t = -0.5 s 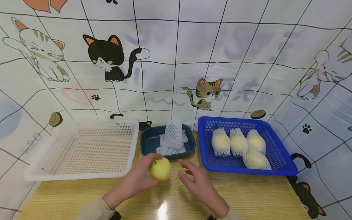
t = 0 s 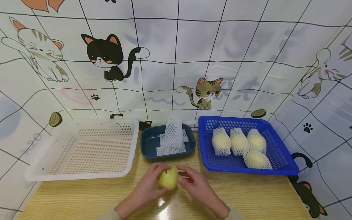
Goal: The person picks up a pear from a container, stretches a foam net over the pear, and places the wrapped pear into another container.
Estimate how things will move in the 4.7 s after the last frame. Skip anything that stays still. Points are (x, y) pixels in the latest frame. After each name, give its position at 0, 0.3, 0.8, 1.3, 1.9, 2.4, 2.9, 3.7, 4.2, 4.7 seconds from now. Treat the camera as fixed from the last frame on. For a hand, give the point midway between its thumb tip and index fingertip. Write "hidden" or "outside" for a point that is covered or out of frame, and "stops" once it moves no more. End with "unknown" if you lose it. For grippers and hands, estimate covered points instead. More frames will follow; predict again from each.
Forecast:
yellow pear: (168, 178) (170, 181) (172, 185) stops
left hand: (172, 180) (172, 181) (173, 186) (175, 189) (162, 168) (160, 167) (159, 167) (159, 166) (160, 166) (162, 165)
right hand: (179, 173) (177, 176) (178, 180) (178, 180) (177, 160) (172, 142) (177, 133) (181, 132) (180, 133) (180, 137)

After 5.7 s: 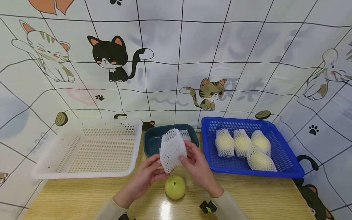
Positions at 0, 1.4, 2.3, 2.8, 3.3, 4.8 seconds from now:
white foam net sleeve: (173, 150) (178, 181) (169, 189) (180, 182) (174, 177) (176, 184)
left hand: (167, 159) (171, 160) (169, 162) (171, 166) (173, 162) (173, 172)
right hand: (182, 149) (177, 159) (174, 169) (187, 163) (183, 158) (182, 175)

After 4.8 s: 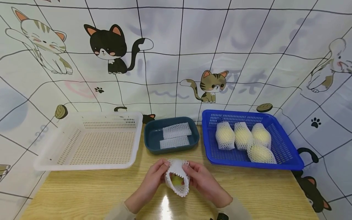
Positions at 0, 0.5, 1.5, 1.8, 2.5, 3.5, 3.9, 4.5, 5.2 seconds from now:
left hand: (173, 165) (170, 168) (168, 170) (168, 170) (167, 172) (168, 175) (169, 176) (173, 177) (180, 180)
right hand: (183, 168) (185, 171) (186, 172) (186, 171) (187, 172) (188, 173) (188, 174) (190, 177) (180, 182)

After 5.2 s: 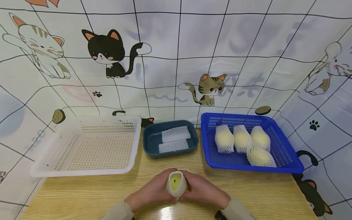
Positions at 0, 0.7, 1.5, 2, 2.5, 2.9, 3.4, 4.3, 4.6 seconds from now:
yellow pear: (176, 185) (170, 171) (172, 166) (175, 167) (177, 165) (178, 165) (180, 164) (201, 160) (215, 155)
white foam net sleeve: (176, 185) (169, 170) (172, 166) (175, 166) (177, 165) (178, 164) (180, 164) (201, 159) (215, 154)
left hand: (179, 185) (173, 169) (171, 162) (175, 162) (177, 160) (176, 160) (177, 167) (185, 166) (192, 165)
right hand: (179, 186) (186, 174) (185, 181) (192, 171) (189, 161) (190, 161) (192, 161) (208, 154) (222, 150)

